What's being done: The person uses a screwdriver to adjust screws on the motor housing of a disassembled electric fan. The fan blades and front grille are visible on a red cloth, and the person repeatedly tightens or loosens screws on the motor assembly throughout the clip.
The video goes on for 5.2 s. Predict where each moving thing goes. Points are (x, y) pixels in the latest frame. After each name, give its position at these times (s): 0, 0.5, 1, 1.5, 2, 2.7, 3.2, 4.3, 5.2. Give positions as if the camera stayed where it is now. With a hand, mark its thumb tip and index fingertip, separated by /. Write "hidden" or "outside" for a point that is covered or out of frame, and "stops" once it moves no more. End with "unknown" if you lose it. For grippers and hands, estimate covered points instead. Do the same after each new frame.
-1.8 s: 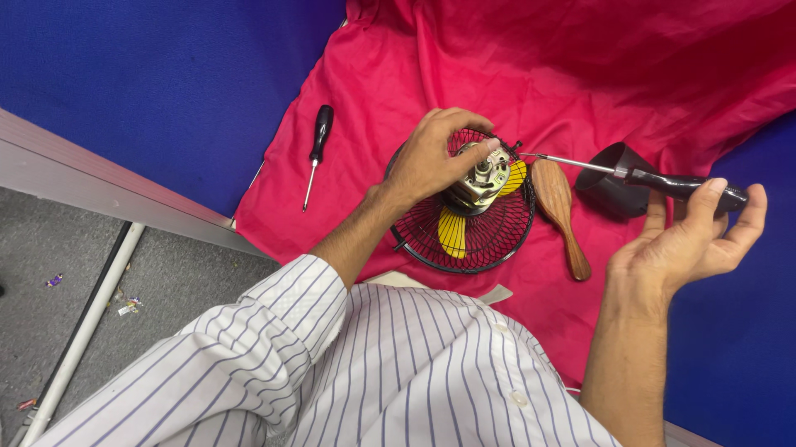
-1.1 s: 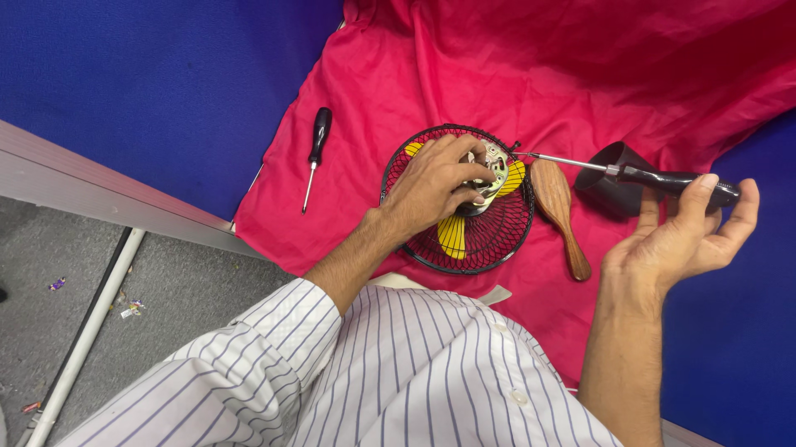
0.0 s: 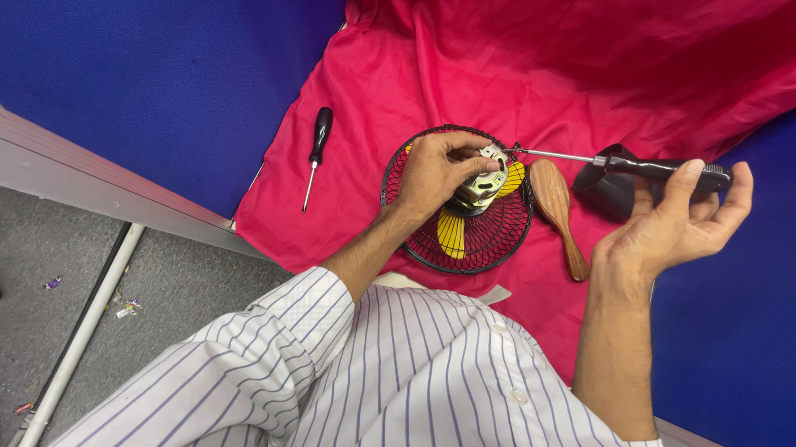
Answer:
large black-handled screwdriver: (618, 164) (600, 146) (600, 141) (593, 142) stops
right hand: (690, 164)/(739, 164) (660, 138)/(720, 125) (662, 134)/(723, 121) (652, 130)/(711, 120) (655, 133)/(715, 120) (656, 134)/(715, 121) (653, 134)/(713, 122) stops

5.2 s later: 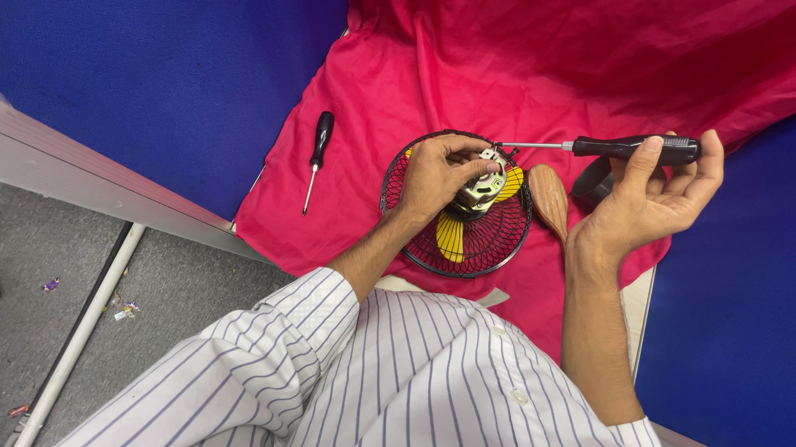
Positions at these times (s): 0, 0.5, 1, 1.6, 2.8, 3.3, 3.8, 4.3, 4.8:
large black-handled screwdriver: (593, 147) (592, 147) (591, 148) (590, 148) (583, 128) (563, 100) (553, 94) (548, 95) (556, 94)
small metal link bracket: (488, 155) (489, 154) (487, 153) hidden (502, 160) stops
right hand: (651, 141)/(707, 130) (650, 141)/(703, 132) (649, 142)/(705, 131) (646, 143)/(705, 131) (622, 113)/(689, 93) (582, 77)/(645, 37) (569, 63)/(631, 26) (560, 65)/(616, 25) (576, 70)/(635, 18)

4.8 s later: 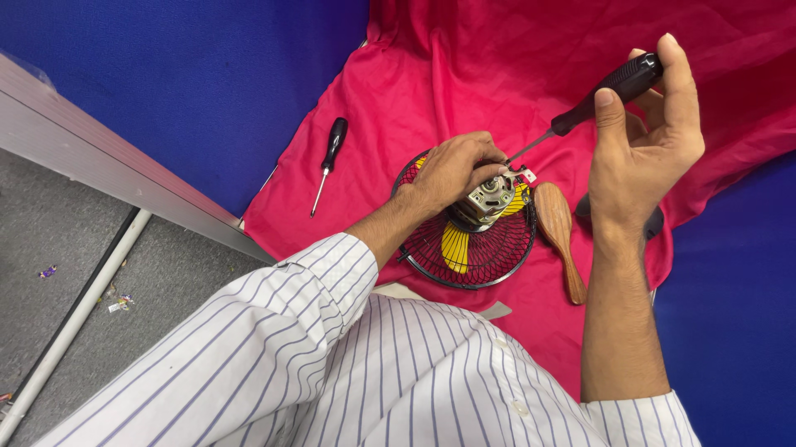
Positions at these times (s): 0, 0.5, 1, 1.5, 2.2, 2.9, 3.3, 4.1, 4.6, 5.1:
large black-handled screwdriver: (580, 113) (576, 114) (560, 109) (559, 107) (563, 107) (571, 115) (572, 114) (566, 110) (560, 113) (558, 117)
right hand: (600, 92)/(661, 47) (596, 90)/(653, 45) (570, 93)/(624, 43) (555, 82)/(609, 37) (583, 77)/(627, 32) (582, 94)/(641, 41) (573, 82)/(630, 32) (588, 81)/(637, 27) (579, 82)/(624, 35) (563, 81)/(611, 41)

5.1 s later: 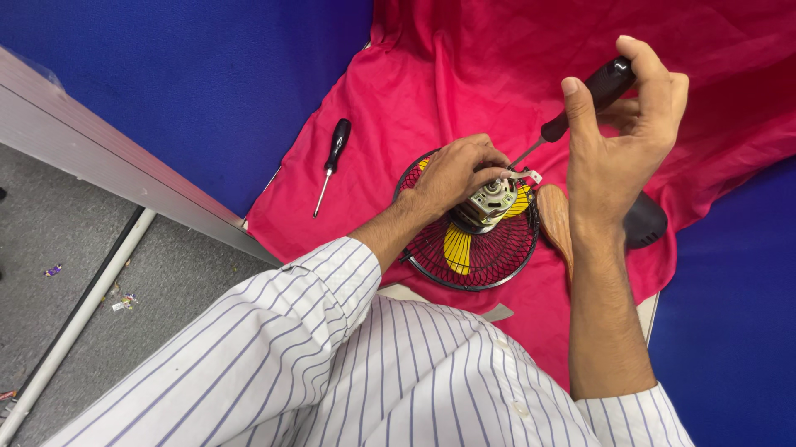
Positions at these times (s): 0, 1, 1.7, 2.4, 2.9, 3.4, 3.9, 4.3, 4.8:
right hand: (570, 86)/(620, 46) (598, 85)/(640, 40) (575, 82)/(621, 39) (572, 83)/(621, 43) (595, 84)/(642, 38) (580, 91)/(627, 41) (578, 96)/(634, 47) (579, 91)/(632, 44) (592, 92)/(643, 45)

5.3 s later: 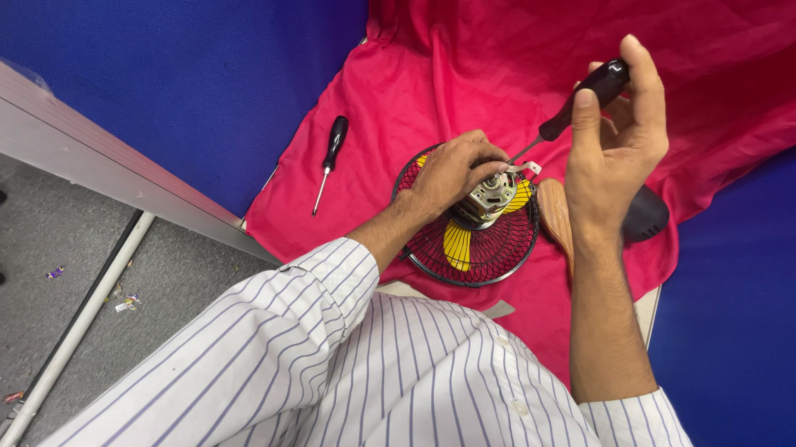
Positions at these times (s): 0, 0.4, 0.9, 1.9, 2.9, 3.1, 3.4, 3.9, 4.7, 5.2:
right hand: (582, 91)/(630, 48) (579, 93)/(627, 51) (569, 86)/(619, 52) (565, 80)/(617, 27) (553, 87)/(601, 39) (563, 85)/(610, 36) (547, 87)/(589, 51) (561, 79)/(602, 47) (566, 83)/(612, 35) (573, 77)/(617, 26)

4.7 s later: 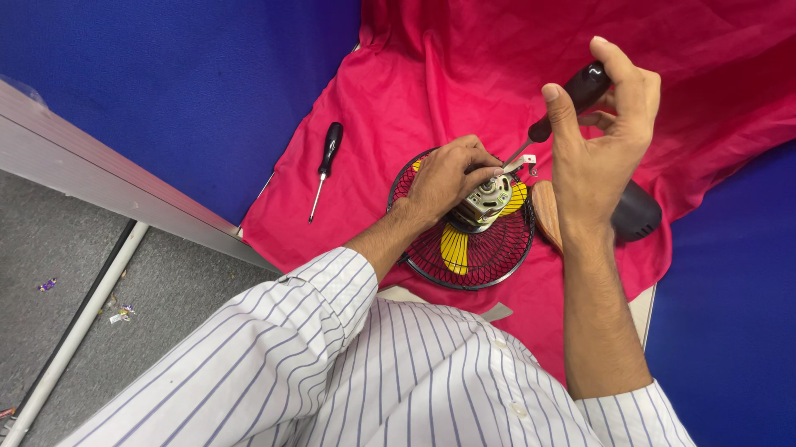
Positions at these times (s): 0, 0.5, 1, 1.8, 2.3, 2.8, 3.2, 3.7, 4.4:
right hand: (552, 90)/(593, 42) (558, 84)/(598, 33) (570, 94)/(607, 42) (550, 101)/(586, 53) (550, 92)/(592, 53) (553, 96)/(604, 40) (555, 91)/(602, 41) (552, 99)/(589, 45) (565, 96)/(595, 43)

